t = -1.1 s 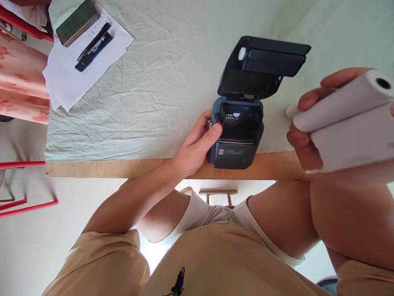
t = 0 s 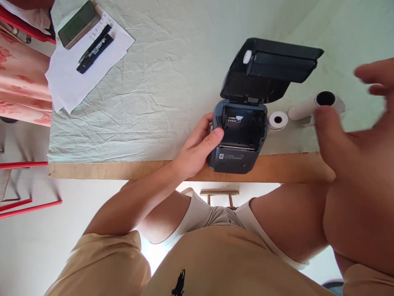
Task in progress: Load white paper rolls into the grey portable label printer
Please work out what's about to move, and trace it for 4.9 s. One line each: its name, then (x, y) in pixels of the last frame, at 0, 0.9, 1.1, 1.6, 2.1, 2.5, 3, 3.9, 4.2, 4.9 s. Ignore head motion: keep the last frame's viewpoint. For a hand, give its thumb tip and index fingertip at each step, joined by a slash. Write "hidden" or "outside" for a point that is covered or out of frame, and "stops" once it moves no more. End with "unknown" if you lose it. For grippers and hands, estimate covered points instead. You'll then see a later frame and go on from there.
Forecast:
white paper roll with wide core: (311, 107) (261, 129) (251, 125) (237, 135) (242, 140) (238, 153) (236, 164) (233, 165) (234, 163) (241, 136)
left hand: (223, 121)/(228, 118) (223, 124)/(228, 116) (222, 128)/(228, 117) (222, 131)/(230, 120) (239, 167)/(221, 97) (236, 167)/(219, 97) (221, 154)/(234, 126) (227, 119)/(225, 133) (215, 113)/(228, 127) (224, 128)/(231, 121)
right hand: (290, 119)/(326, 73) (257, 125)/(243, 124) (256, 125)/(240, 133) (223, 152)/(232, 155) (280, 121)/(320, 50) (252, 138)/(252, 128) (250, 144)/(250, 108) (240, 156)/(252, 108) (250, 146)/(258, 107) (280, 111)/(288, 120)

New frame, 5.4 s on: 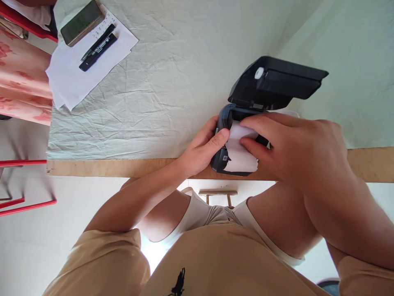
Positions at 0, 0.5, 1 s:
white paper roll with wide core: (243, 138) (375, 98) (332, 102)
left hand: (228, 127)/(234, 128) (228, 125)/(233, 111) (227, 127)/(231, 111)
right hand: (249, 132)/(245, 133) (390, 90)/(347, 54) (284, 107)/(298, 103)

